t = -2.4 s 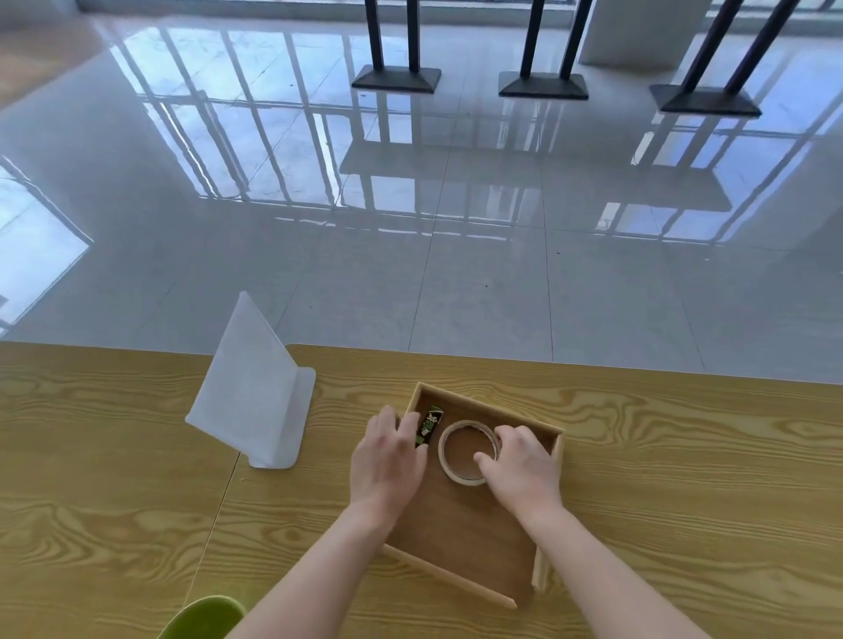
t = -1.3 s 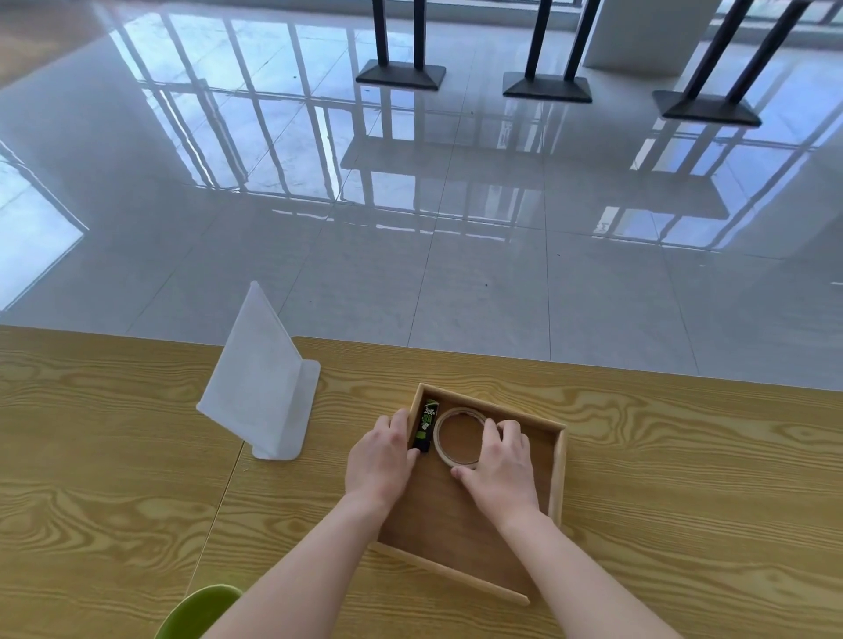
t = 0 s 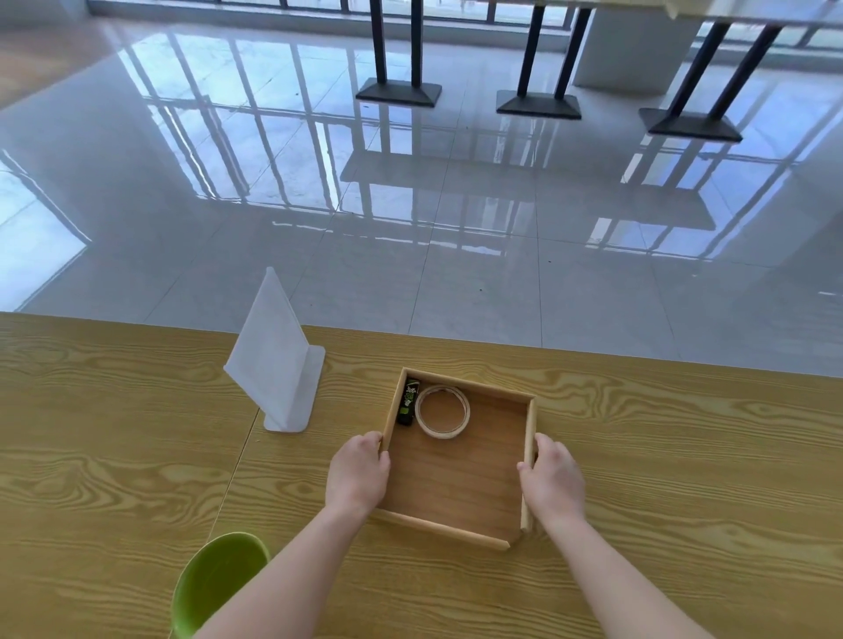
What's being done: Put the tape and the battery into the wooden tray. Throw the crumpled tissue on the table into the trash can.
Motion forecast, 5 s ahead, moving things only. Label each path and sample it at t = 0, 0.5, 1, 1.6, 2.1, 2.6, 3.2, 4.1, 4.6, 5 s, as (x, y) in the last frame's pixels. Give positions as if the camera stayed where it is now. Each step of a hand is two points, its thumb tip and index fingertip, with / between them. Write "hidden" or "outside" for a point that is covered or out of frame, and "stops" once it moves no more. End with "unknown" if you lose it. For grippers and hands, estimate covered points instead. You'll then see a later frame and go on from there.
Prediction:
wooden tray: (457, 457) (415, 430) (389, 411) (386, 411) (382, 406) (382, 406) (382, 406) (382, 406) (382, 406) hidden
left hand: (382, 444)/(381, 431) (337, 432)/(339, 428) (303, 429)/(313, 426) (297, 435)/(308, 435) (333, 429)/(327, 396) (406, 428)/(387, 372) (511, 477)/(500, 401) outside outside outside
right hand: (523, 461)/(533, 441) (477, 421)/(484, 401) (446, 404)/(453, 389) (442, 404)/(451, 384) (437, 399)/(454, 378) (447, 417)/(470, 376) (538, 474)/(572, 425) outside outside outside

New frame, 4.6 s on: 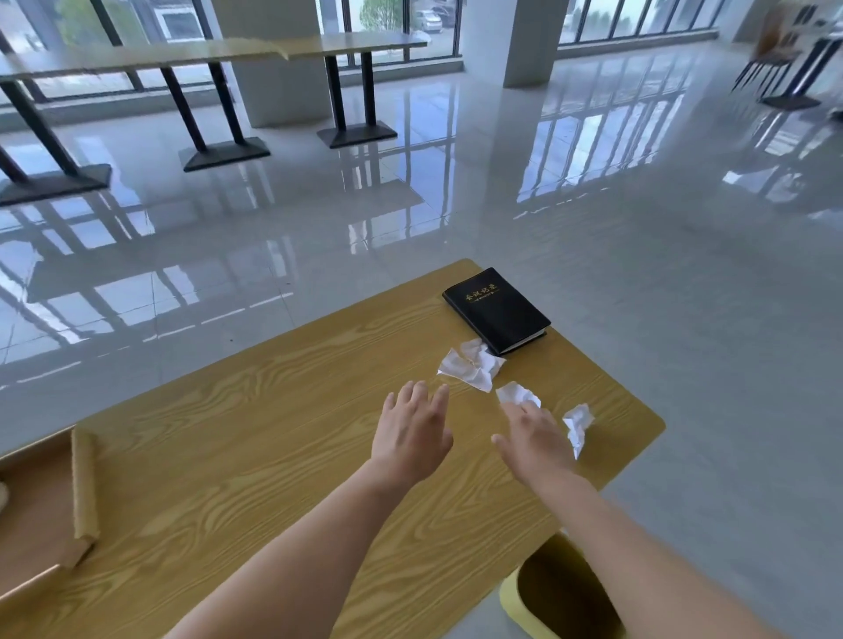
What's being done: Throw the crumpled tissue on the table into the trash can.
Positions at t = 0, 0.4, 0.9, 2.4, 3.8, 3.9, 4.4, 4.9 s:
crumpled white tissue: (464, 370) (464, 370) (465, 374) (589, 574) hidden hidden hidden hidden
crumpled white tissue: (577, 427) (577, 422) (578, 417) (636, 595) hidden hidden hidden hidden
left hand: (447, 426)/(442, 384) (476, 390)/(473, 371) (470, 384)/(471, 388) (600, 582)/(596, 571) (646, 523)/(658, 506) (619, 491)/(634, 475) (495, 356)/(498, 345) (495, 375)/(495, 370)
right hand: (494, 431)/(503, 405) (553, 425)/(557, 394) (587, 418)/(577, 417) (636, 586)/(629, 585) (657, 478)/(657, 458) (634, 453)/(632, 431) (526, 408)/(518, 381) (542, 412)/(534, 414)

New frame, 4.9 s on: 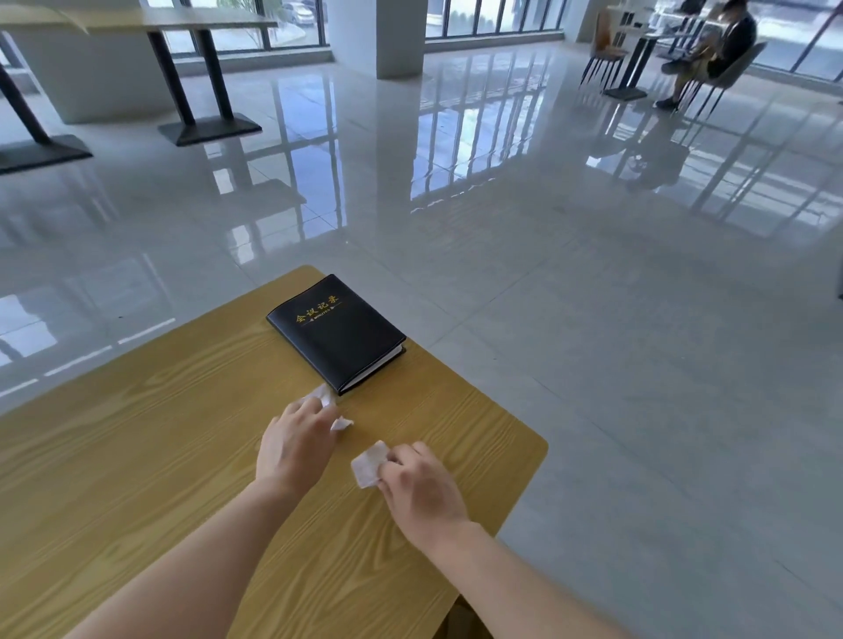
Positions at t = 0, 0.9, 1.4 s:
crumpled white tissue: (328, 407) (483, 468) (517, 623)
crumpled white tissue: (371, 464) (531, 489) (572, 613)
left hand: (333, 426)/(335, 416) (507, 514)/(512, 501) (541, 633)/(537, 597)
right hand: (393, 471)/(386, 473) (553, 502)/(550, 503) (574, 612)/(573, 620)

